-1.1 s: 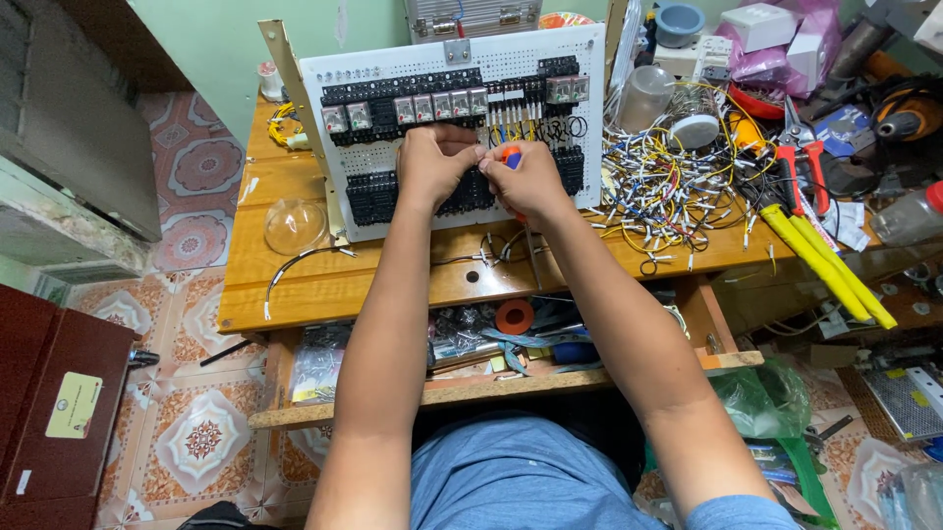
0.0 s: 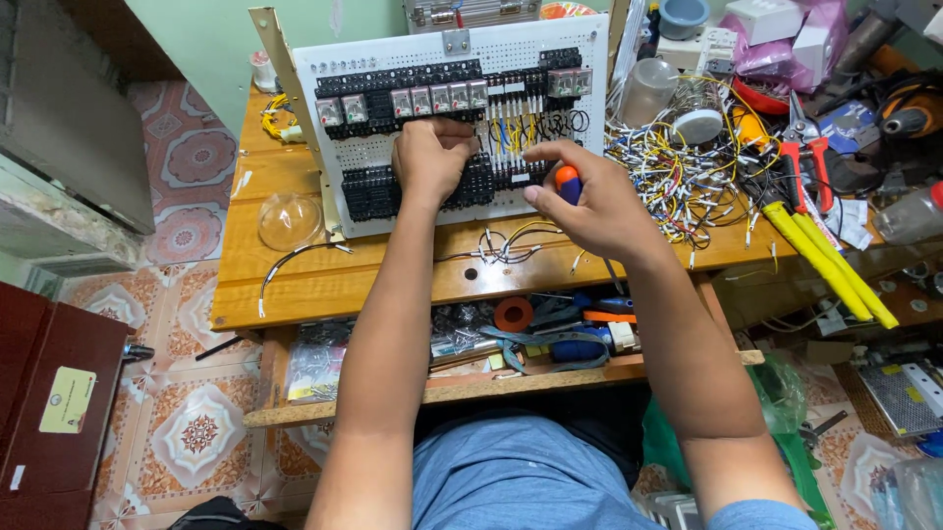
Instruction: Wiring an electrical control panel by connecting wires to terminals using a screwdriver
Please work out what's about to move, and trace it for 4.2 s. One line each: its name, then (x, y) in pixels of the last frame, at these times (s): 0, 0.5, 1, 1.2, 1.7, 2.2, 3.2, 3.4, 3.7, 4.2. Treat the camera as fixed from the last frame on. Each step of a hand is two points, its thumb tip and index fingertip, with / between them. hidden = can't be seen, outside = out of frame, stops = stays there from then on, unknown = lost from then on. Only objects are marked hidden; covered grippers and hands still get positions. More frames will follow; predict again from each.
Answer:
orange and blue screwdriver: (572, 191) (583, 213) (579, 221) (579, 223) (581, 228) (593, 236) (545, 198) (550, 204) (500, 173) (517, 185)
right hand: (536, 192)/(526, 155) (544, 212)/(536, 183) (538, 224)/(532, 202) (538, 226)/(531, 204) (541, 231)/(535, 209) (557, 236)/(546, 211) (525, 205)/(535, 199) (517, 207)/(524, 197) (506, 202)/(492, 197) (489, 200)/(493, 195)

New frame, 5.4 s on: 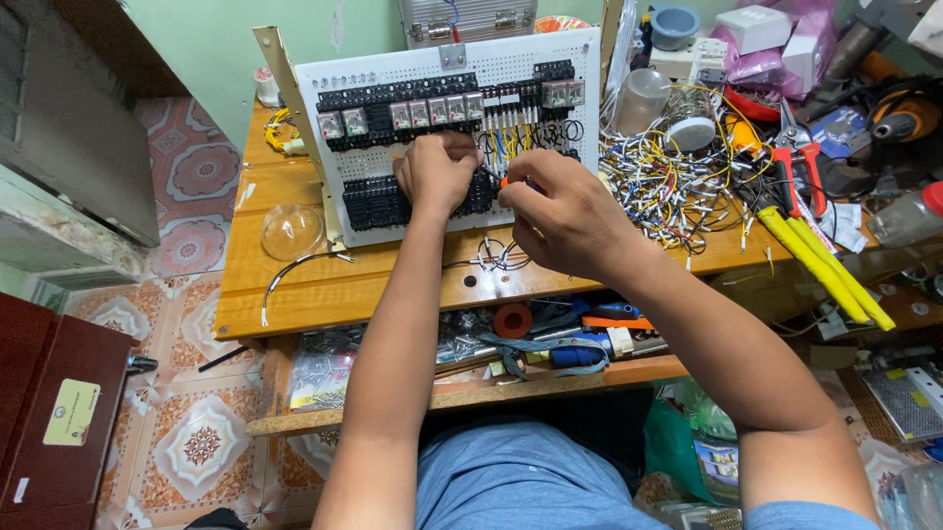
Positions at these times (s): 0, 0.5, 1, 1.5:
right hand: (518, 204)/(517, 207) (504, 205)/(503, 204) (488, 208)/(497, 175) (498, 197)/(498, 197)

